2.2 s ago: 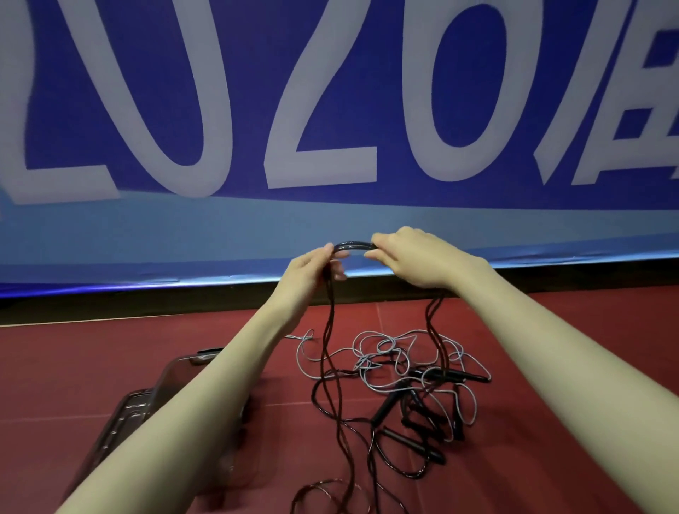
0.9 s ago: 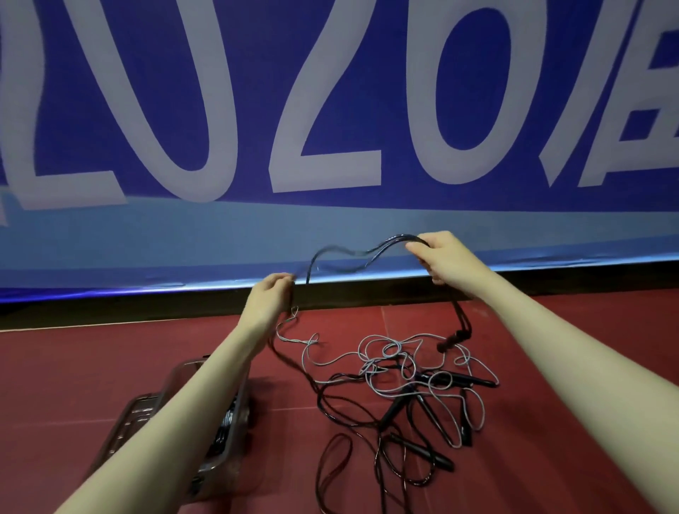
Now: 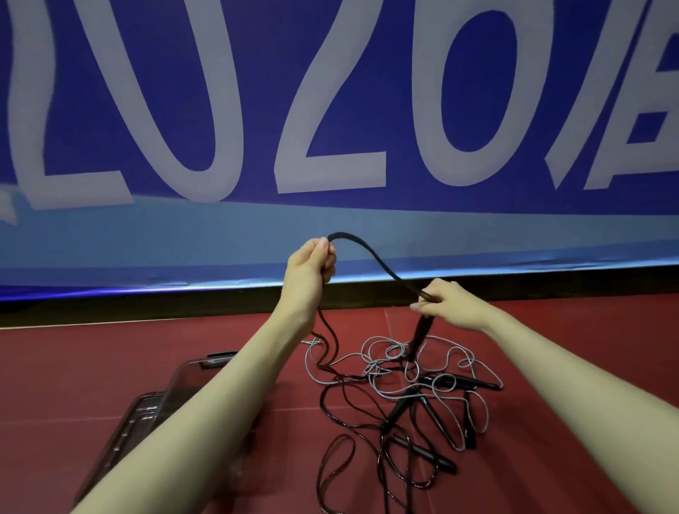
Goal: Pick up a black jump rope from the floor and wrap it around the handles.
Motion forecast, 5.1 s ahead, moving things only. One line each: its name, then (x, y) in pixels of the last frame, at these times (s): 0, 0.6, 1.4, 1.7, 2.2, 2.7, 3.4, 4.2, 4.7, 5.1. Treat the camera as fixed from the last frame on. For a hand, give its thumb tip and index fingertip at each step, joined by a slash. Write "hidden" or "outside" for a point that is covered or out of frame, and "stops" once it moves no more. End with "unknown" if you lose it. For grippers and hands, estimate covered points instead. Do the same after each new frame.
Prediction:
black jump rope: (366, 247) (359, 279) (388, 184) (376, 156) (382, 151) (368, 163) (369, 167) (358, 203) (356, 191) (374, 163)
left hand: (323, 240)/(331, 255) (280, 252)/(294, 258) (260, 209)/(265, 207) (266, 153)/(281, 141) (279, 140)/(271, 128) (262, 150)/(245, 135) (306, 160)/(284, 131) (342, 172)/(336, 181) (315, 153)/(330, 171) (321, 207)/(329, 231)
right hand: (410, 307)/(431, 316) (409, 327)/(415, 323) (389, 223)/(400, 236) (379, 193)/(393, 208) (389, 190)/(400, 207) (374, 198)/(384, 214) (375, 200)/(387, 216) (377, 234)/(377, 234) (362, 219)/(363, 231) (371, 185)/(365, 196)

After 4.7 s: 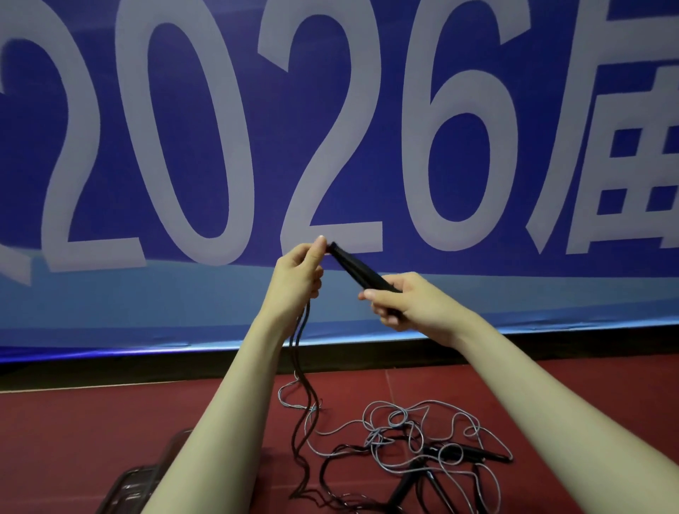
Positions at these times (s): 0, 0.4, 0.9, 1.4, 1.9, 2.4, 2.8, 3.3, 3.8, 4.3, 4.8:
black jump rope: (358, 269) (373, 244) (393, 252) (420, 264) (371, 309) (362, 302) (356, 300) (361, 300) (357, 296) (351, 294) (350, 294)
left hand: (323, 238)/(335, 252) (326, 280)/(333, 302) (367, 307)/(367, 338) (353, 338)/(345, 346) (351, 273)/(363, 280) (335, 272)/(335, 290) (321, 277)/(315, 290) (330, 280)/(328, 295) (319, 275)/(326, 289) (309, 264)/(317, 290) (312, 264)/(320, 290)
right hand: (364, 294)/(364, 303) (370, 262)/(365, 271) (385, 259)/(381, 272) (420, 271)/(414, 280) (377, 326)/(381, 340) (371, 324)/(370, 296) (367, 330)/(359, 293) (386, 298)/(382, 309) (381, 304)/(373, 289) (372, 306)/(372, 301) (372, 300)/(373, 305)

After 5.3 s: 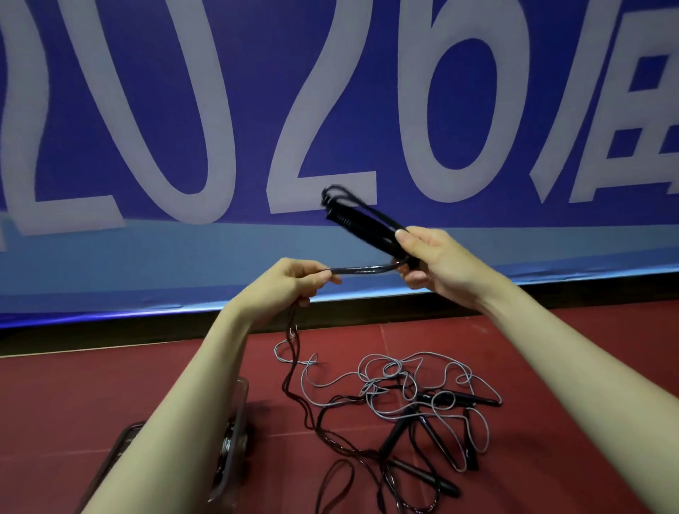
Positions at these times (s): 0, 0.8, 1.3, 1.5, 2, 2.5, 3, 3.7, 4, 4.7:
black jump rope: (369, 230) (332, 342) (370, 272) (379, 257) (377, 244) (360, 264) (356, 351) (379, 283) (376, 260) (379, 346)
left hand: (331, 271)/(340, 284) (356, 295)/(351, 293) (348, 269)/(342, 289) (370, 270)/(366, 293) (390, 284)/(383, 311) (370, 309)/(363, 327) (349, 333)/(344, 332) (367, 278)/(370, 305) (378, 270)/(379, 290) (384, 361)/(380, 380)
right hand: (394, 233)/(398, 251) (351, 332)/(371, 342) (390, 265)/(402, 272) (396, 253)/(410, 256) (394, 246)/(400, 260) (378, 276)/(380, 286) (382, 348)/(391, 355) (386, 279)/(399, 294) (394, 253)/(401, 271) (402, 342)/(398, 354)

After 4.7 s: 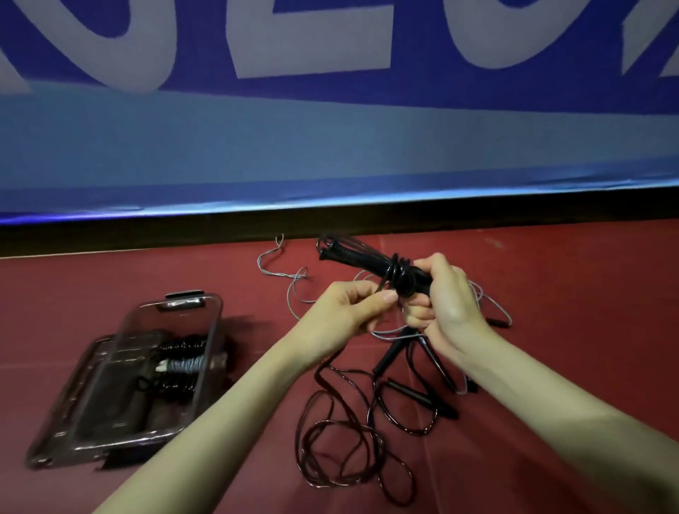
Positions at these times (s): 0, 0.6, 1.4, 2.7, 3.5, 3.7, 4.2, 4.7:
black jump rope: (387, 269) (390, 288) (386, 345) (397, 306) (399, 339) (404, 321) (414, 312) (403, 303)
left hand: (394, 291)/(386, 317) (383, 301)/(389, 307) (377, 300)/(364, 312) (376, 325)/(364, 345) (386, 313)/(369, 321) (395, 301)/(377, 322) (411, 317)/(403, 344) (394, 314)/(401, 349)
right hand: (418, 264)/(413, 281) (411, 281)/(416, 292) (396, 311)/(421, 322) (412, 298)/(432, 304) (416, 307)/(437, 328) (426, 289)/(437, 317) (447, 287)/(454, 315) (431, 278)/(426, 300)

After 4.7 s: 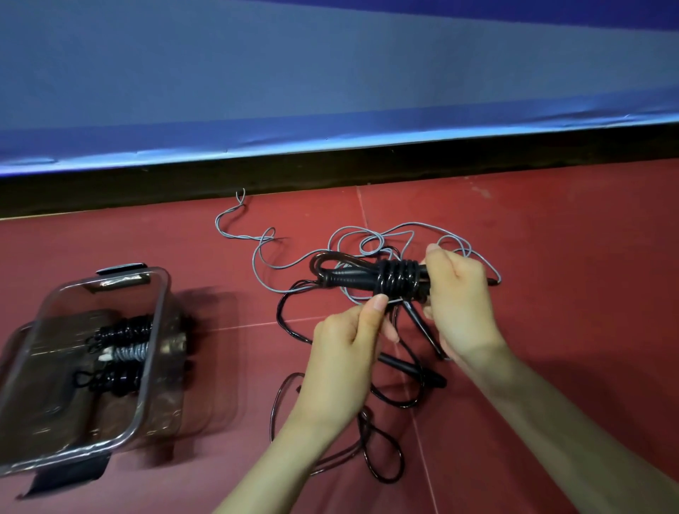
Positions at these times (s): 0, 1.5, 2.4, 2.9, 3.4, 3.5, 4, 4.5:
black jump rope: (393, 279) (397, 304) (397, 328) (408, 297) (402, 294) (402, 295) (411, 285) (402, 329)
left hand: (382, 296)/(392, 337) (370, 329)/(376, 336) (379, 320)/(354, 341) (397, 318)/(399, 353) (374, 320)/(365, 345) (374, 320)/(360, 343) (366, 291)/(354, 299) (381, 305)/(362, 308)
right hand: (427, 243)/(421, 271) (404, 314)/(437, 326) (419, 286)/(424, 305) (443, 273)/(447, 303) (422, 294)/(447, 308) (418, 295)/(446, 310) (417, 287)/(446, 303) (423, 281)/(455, 301)

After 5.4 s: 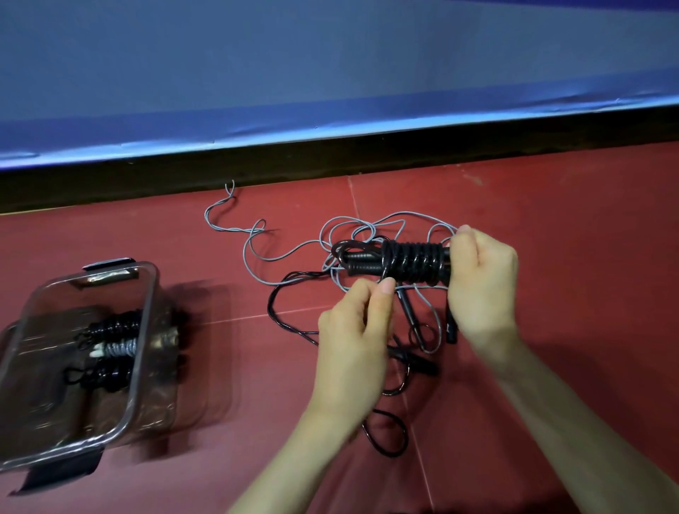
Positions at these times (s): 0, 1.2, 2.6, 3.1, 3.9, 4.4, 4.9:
black jump rope: (408, 262) (412, 255) (394, 315) (407, 300) (415, 285) (397, 299) (381, 319)
left hand: (393, 279)/(382, 319) (372, 278)/(354, 307) (326, 263)/(318, 284) (380, 291)/(354, 304) (398, 338)/(374, 362) (365, 334)/(369, 358) (357, 337)/(366, 294)
right hand: (462, 225)/(467, 267) (418, 270)/(445, 293) (410, 284)/(435, 297) (456, 251)/(461, 274) (472, 238)/(486, 277) (432, 266)/(446, 286) (411, 306)/(430, 311)

